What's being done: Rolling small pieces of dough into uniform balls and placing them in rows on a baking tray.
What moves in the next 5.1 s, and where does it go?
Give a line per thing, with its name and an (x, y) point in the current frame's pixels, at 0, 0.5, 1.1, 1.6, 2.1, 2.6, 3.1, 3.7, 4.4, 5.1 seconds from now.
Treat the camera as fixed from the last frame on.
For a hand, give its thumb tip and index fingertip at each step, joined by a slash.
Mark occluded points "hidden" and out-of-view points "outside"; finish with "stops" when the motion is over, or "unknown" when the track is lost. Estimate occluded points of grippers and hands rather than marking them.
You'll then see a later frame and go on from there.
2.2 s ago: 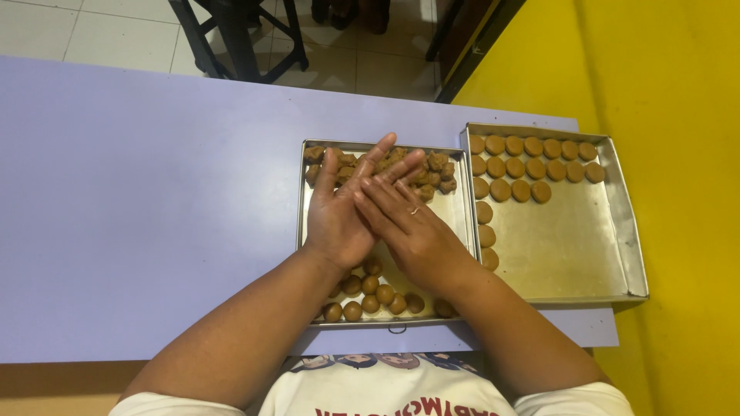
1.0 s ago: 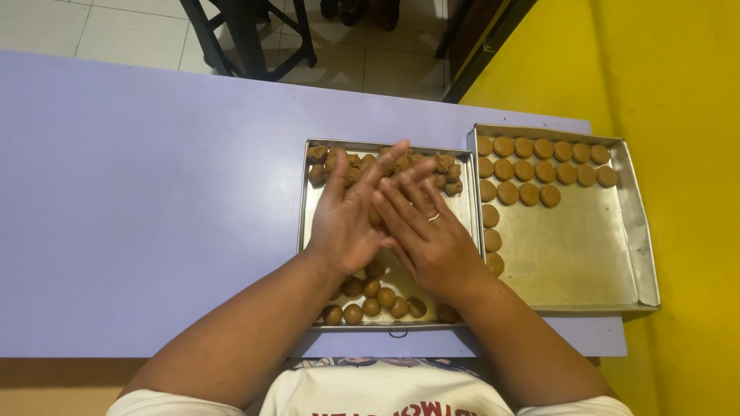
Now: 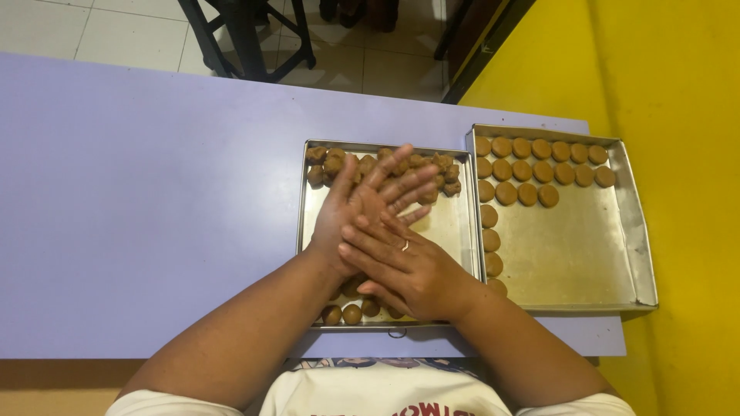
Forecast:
brown dough piece: hidden hidden (346, 227) (347, 226) (344, 223) (351, 227) (353, 226) (373, 226) (379, 236) (380, 246)
left hand: (342, 154)/(409, 147) (342, 153)/(418, 146) (330, 149)/(404, 136) (333, 151)/(405, 140) (326, 148)/(405, 132) (334, 152)/(412, 141) (335, 153)/(416, 143) (339, 152)/(420, 146) (357, 157)/(438, 161) (352, 158)/(426, 157)
right hand: (357, 288)/(340, 250) (366, 256)/(358, 214) (377, 254)/(361, 209) (372, 244)/(360, 211) (375, 244)/(363, 208) (379, 244)/(364, 208) (381, 256)/(365, 216) (375, 252)/(357, 222) (375, 251)/(375, 209) (380, 251)/(378, 236)

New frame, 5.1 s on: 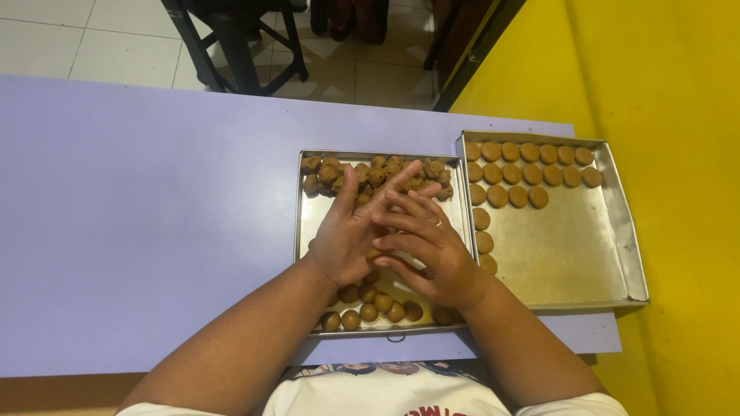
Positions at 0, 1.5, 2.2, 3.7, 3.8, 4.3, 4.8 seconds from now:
brown dough piece: (377, 252) (568, 203) (556, 199) stops
left hand: (348, 169)/(419, 165) (343, 165)/(408, 163) (342, 165)/(403, 162) (324, 162)/(389, 150) (305, 154)/(374, 135) (329, 160)/(397, 151) (320, 159)/(392, 142)
right hand: (377, 259)/(375, 244) (573, 198)/(575, 187) (575, 192)/(575, 185) (368, 243)/(354, 210) (355, 269)/(339, 232) (350, 274)/(334, 239) (360, 260)/(345, 222)

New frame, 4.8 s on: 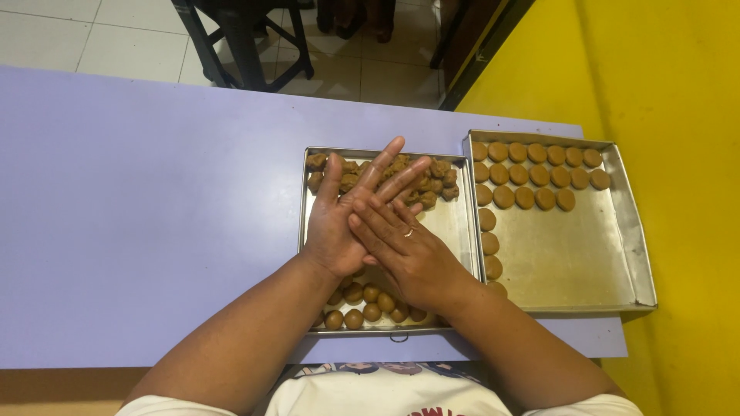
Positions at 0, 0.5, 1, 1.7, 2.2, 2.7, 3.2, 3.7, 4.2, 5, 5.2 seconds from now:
brown dough piece: hidden (358, 221) (353, 225) (358, 224) (358, 225) (364, 230) (372, 241) hidden hidden (593, 169) (603, 194)
left hand: (325, 155)/(398, 139) (325, 154)/(397, 140) (334, 156)/(401, 144) (328, 156)/(401, 140) (330, 155)/(404, 142) (336, 160)/(410, 147) (347, 167)/(415, 155) (345, 164)/(416, 152) (351, 167)/(418, 156) (339, 158)/(400, 147) (337, 157)/(400, 147)
right hand: (364, 258)/(349, 219) (369, 254)/(355, 209) (370, 248)/(354, 215) (380, 251)/(366, 207) (381, 249)/(367, 206) (388, 248)/(380, 207) (382, 248)/(378, 227) (391, 251)/(372, 248) (373, 271)/(363, 258) (607, 167)/(601, 149) (613, 188)/(610, 179)

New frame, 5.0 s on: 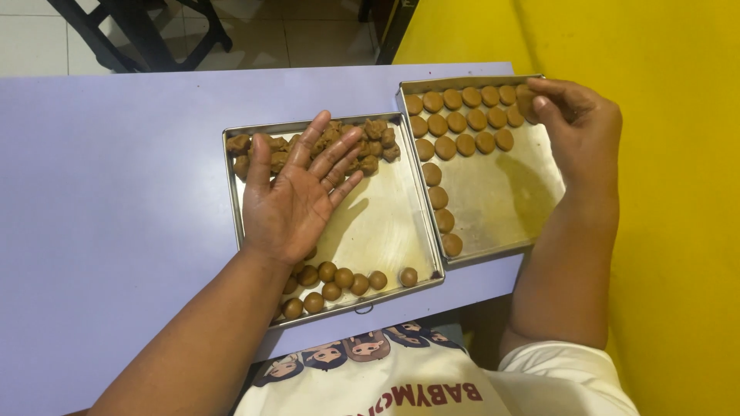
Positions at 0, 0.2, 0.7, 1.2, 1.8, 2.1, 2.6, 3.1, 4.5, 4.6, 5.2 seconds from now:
brown dough piece: (526, 105) (540, 129) (522, 137) stops
brown dough piece: (408, 277) (408, 277) (408, 277) (408, 277) (406, 275) (406, 274) (398, 247) hidden hidden (302, 200) hidden
left hand: (257, 136)/(327, 113) (254, 136)/(326, 113) (257, 136)/(324, 113) (259, 137)/(324, 114) (261, 140)/(329, 117) (266, 141)/(332, 119) (263, 141)/(330, 120) (214, 134)/(285, 97) (278, 137)/(351, 127) (254, 135)/(330, 120) (250, 134)/(326, 110)
right hand: (538, 101)/(531, 83) (548, 120)/(545, 113) (533, 128)/(525, 123) (446, 201)/(429, 192) (384, 278)/(374, 256) (398, 282)/(400, 271) (397, 257)/(379, 235) (311, 224)/(290, 186) (308, 255)/(278, 221) (315, 218)/(298, 178) (310, 238)/(288, 210)

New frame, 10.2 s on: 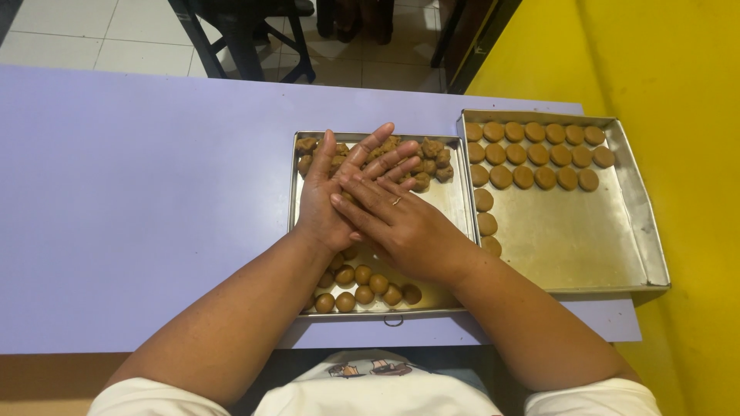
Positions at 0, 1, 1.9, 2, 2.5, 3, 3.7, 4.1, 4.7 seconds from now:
left hand: (322, 134)/(389, 129) (308, 130)/(384, 116) (326, 133)/(401, 127) (325, 134)/(398, 125) (297, 128)/(370, 109) (316, 129)/(388, 119) (304, 126)/(375, 111) (308, 128)/(385, 113) (307, 128)/(389, 113)
right hand: (351, 233)/(332, 202) (345, 248)/(329, 212) (337, 256)/(319, 214) (355, 222)/(345, 176) (359, 225)/(349, 186) (343, 261)/(324, 224) (358, 229)/(348, 190) (355, 234)/(333, 195) (367, 219)/(351, 173)

